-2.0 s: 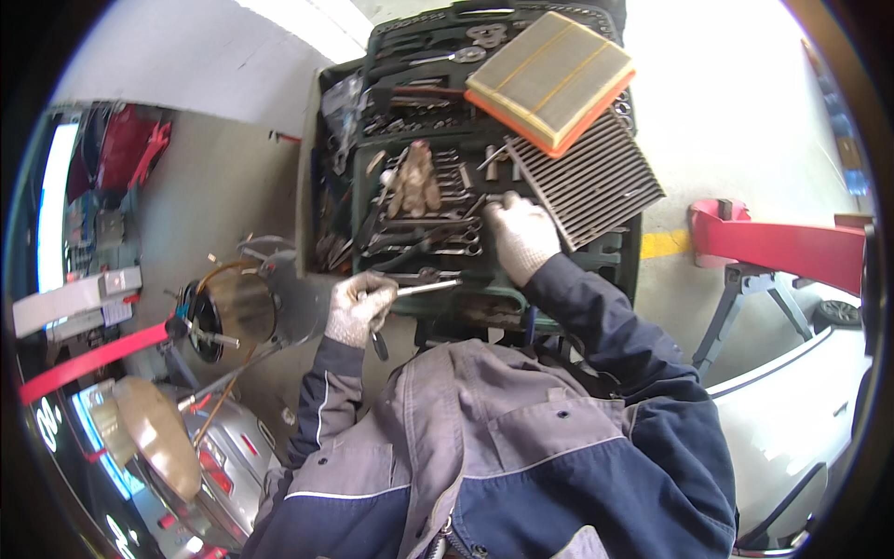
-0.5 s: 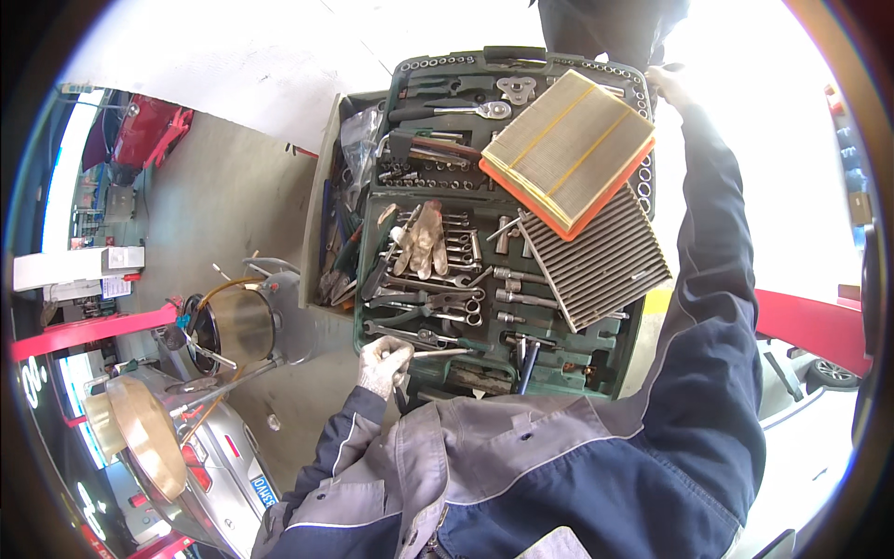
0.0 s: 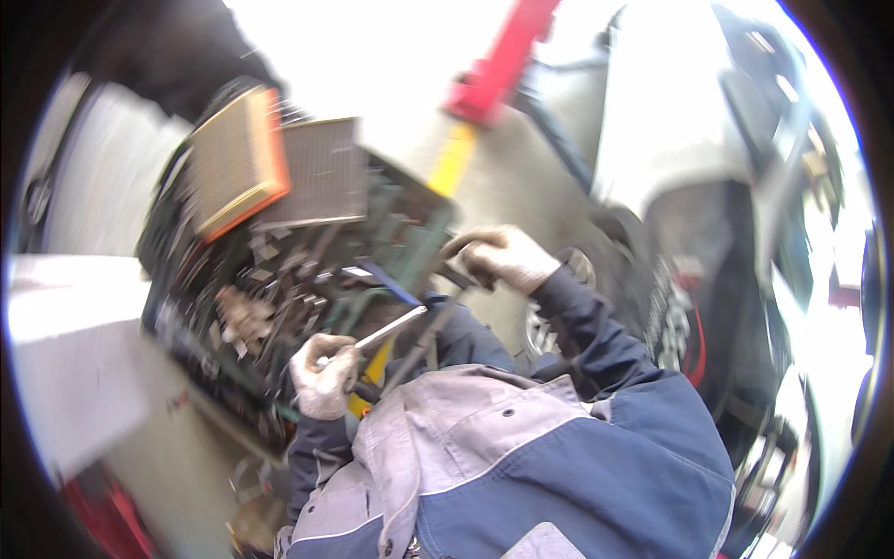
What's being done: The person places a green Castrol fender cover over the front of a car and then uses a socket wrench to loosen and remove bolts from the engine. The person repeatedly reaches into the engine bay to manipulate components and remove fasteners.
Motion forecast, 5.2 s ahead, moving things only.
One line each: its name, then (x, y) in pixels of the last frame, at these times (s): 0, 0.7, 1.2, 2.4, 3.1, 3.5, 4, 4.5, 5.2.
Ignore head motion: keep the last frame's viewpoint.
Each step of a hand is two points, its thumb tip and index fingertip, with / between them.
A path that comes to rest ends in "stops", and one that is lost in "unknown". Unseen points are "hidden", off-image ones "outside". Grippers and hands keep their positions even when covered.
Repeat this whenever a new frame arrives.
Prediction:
ratchet wrench with black handle: (356, 387) (586, 510) outside (678, 525) (711, 445) (707, 436) (706, 429) (689, 453) (699, 497)
chrome socket extension bar: (387, 330) (591, 512) (624, 558) (685, 514) (711, 444) (706, 437) hidden hidden (709, 418)
small chrome socket: (454, 266) (585, 510) (611, 554) (685, 503) (707, 440) hidden hidden hidden hidden
left hand: (352, 351)/(352, 346) (593, 516)/(595, 511) outside/(633, 555) (685, 522)/(682, 516) (717, 441)/(709, 444) (704, 441)/(710, 429) (713, 428)/(707, 422) (714, 426)/(709, 431) (705, 495)/(708, 487)
right hand: (467, 255)/(449, 253) (605, 507)/(591, 507) (627, 549)/(611, 556) (692, 496)/(689, 495) (686, 487)/(685, 487) (685, 488)/(684, 488) (685, 487)/(684, 488) (692, 477)/(691, 473) (706, 423)/(709, 414)

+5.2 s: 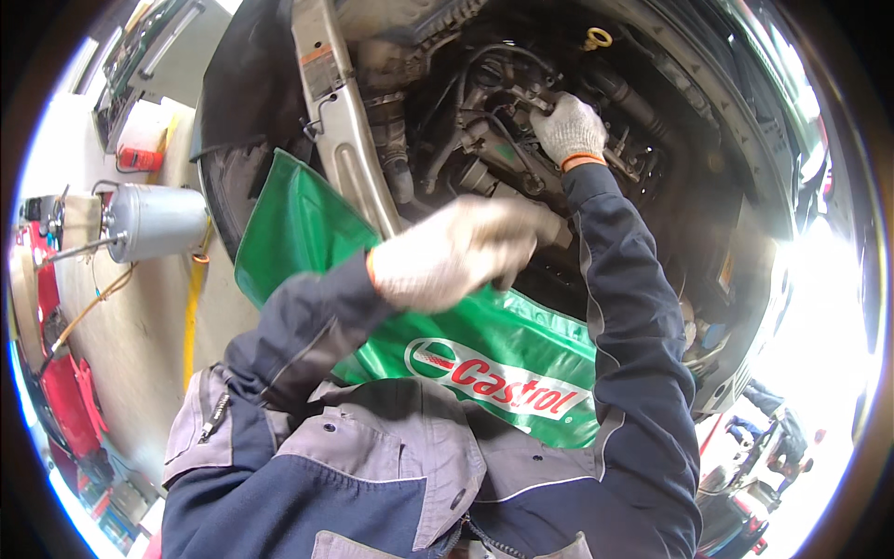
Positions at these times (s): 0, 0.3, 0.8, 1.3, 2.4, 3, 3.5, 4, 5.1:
ratchet wrench with black handle: (496, 259) (443, 357) (444, 360) (442, 361) (443, 361) (441, 361) (444, 361) hidden (446, 356)
chrome socket extension bar: (545, 106) (548, 107) (546, 109) (555, 117) (564, 119) (567, 119) (562, 120) (561, 122) hidden
left hand: (517, 252)/(541, 237) (449, 358)/(462, 342) stops
right hand: (535, 109)/(551, 107) (549, 106)/(567, 111) (546, 109)/(573, 111) (540, 106)/(566, 106) (563, 118)/(578, 111) (558, 119)/(586, 112) (553, 113)/(572, 110) (557, 116)/(569, 100) (520, 129)/(524, 134)

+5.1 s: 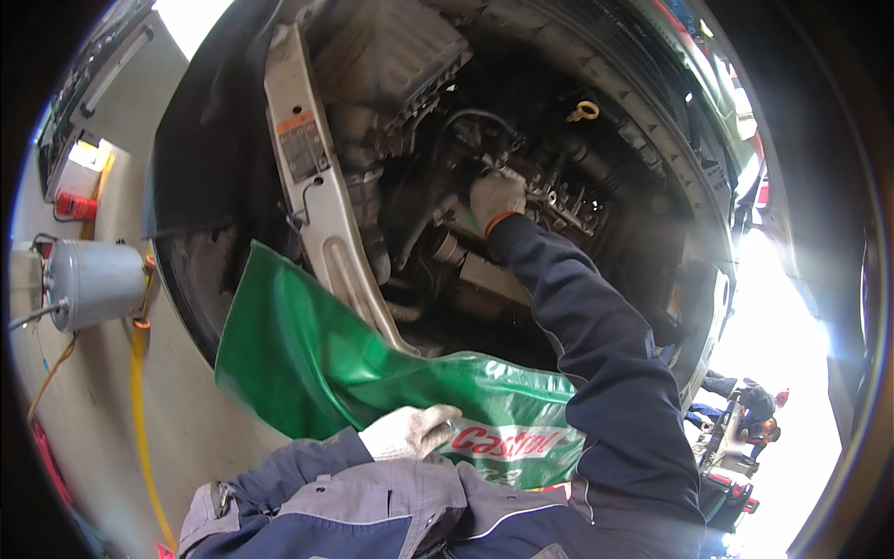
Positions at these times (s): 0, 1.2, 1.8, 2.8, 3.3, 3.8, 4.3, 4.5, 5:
chrome socket extension bar: hidden (613, 19) hidden (528, 196) (526, 189) (546, 206) (542, 193) (540, 187) (553, 186)
left hand: (452, 433)/(458, 414) (448, 440)/(455, 422) (451, 453)/(455, 434) (447, 427)/(450, 410) stops
right hand: (482, 193)/(485, 197) (615, 20)/(619, 24) (648, 75)/(643, 64) (528, 219)/(536, 204) (522, 208)/(540, 197) (540, 227)/(553, 219) (526, 192)/(529, 186) (541, 179)/(546, 183) (557, 175)/(540, 195)

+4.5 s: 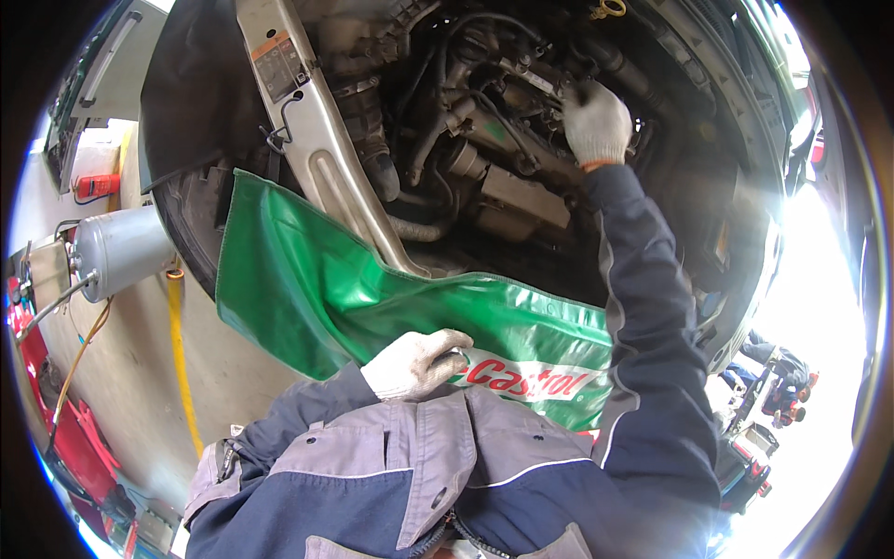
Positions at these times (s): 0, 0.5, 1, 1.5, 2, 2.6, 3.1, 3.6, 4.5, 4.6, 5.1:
ratchet wrench with black handle: (453, 354) (450, 354) (494, 201) (563, 108) (564, 110) (575, 103) (553, 102) (549, 88) (582, 127) (578, 122) (593, 66)
chrome socket extension bar: (570, 95) (584, 93) (557, 110) (537, 101) hidden hidden hidden hidden (589, 106) hidden hidden
left hand: (463, 364)/(468, 342) (459, 365)/(463, 345) (526, 178)/(517, 174) (599, 104)/(585, 107) (577, 117)/(566, 125) (585, 121)/(575, 116) (556, 128)/(566, 98) (559, 101)/(533, 79) (597, 123)/(581, 104) (591, 116)/(570, 99) (598, 129)/(585, 112)
right hand: (569, 86)/(578, 91) (588, 81)/(570, 102) (544, 93)/(535, 89) (532, 90)/(536, 77) (519, 80)/(515, 73) (508, 77)/(505, 75) (515, 158)/(516, 151) (456, 225)/(451, 209) (453, 210)/(437, 190) stops

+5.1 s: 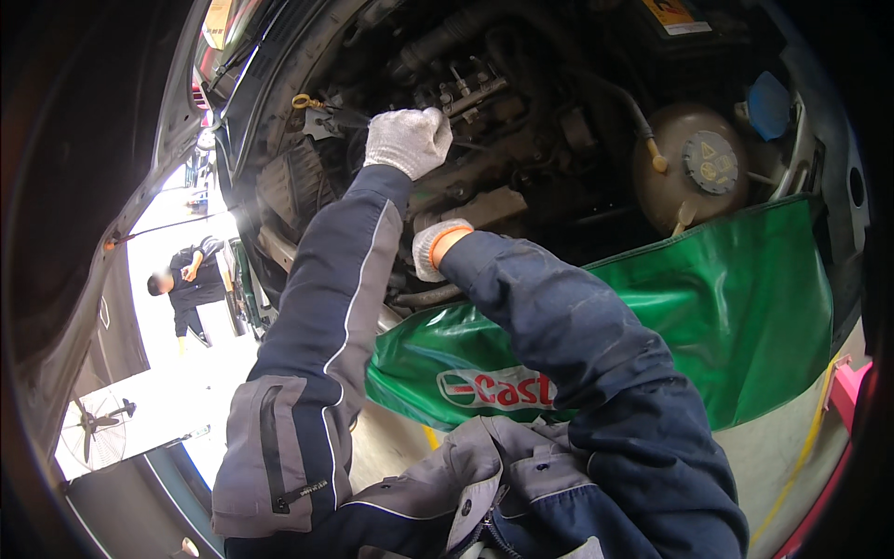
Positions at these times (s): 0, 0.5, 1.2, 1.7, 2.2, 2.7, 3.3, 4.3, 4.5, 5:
ratchet wrench with black handle: (366, 120) (432, 119) (463, 107) (459, 84) (485, 169) (440, 298) (442, 396) (453, 396) stops
chrome socket extension bar: hidden hidden hidden hidden (473, 106) (501, 87) (527, 75) (563, 71) (557, 75) (527, 77)
left hand: (444, 122)/(425, 126) (446, 125)/(428, 124) (481, 123)/(463, 113) (475, 87)/(458, 93) (453, 78)/(472, 87) (467, 279)/(485, 256) (494, 389)/(500, 376) (499, 394)/(509, 376) stops
right hand: (432, 268)/(429, 259) (428, 265)/(428, 262) (422, 271)/(423, 259) (439, 242)/(437, 237) (476, 117)/(473, 104) (496, 87)/(509, 82) (524, 77)/(550, 63) (555, 74)/(566, 43) (546, 67)/(569, 52) (505, 73)/(531, 50)

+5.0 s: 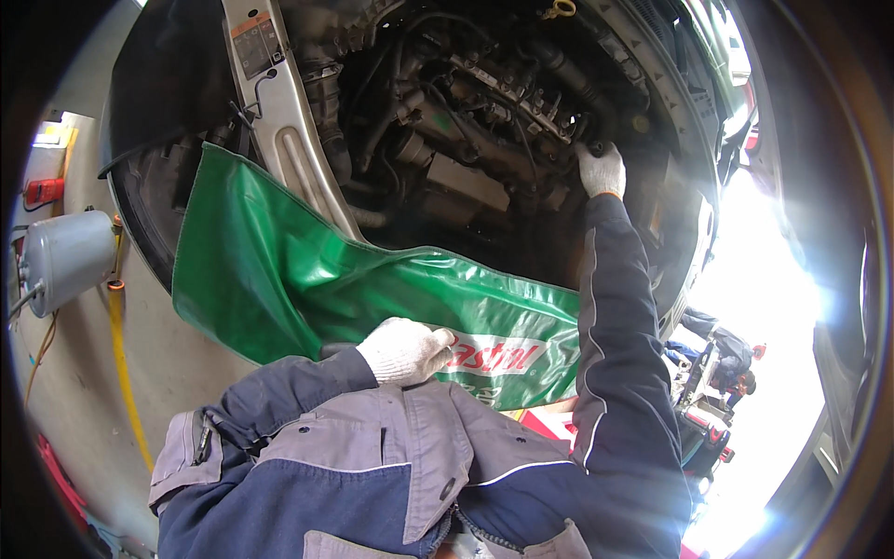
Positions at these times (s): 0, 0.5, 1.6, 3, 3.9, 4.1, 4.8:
chrome socket extension bar: (577, 154) (582, 157) (579, 166) (580, 163) (561, 135) stops
right hand: (579, 143)/(593, 148) (579, 143)/(590, 150) (581, 164)/(596, 157) (584, 157)/(595, 156) (554, 136)/(569, 133) (553, 136)/(572, 136) (552, 141)/(570, 143)

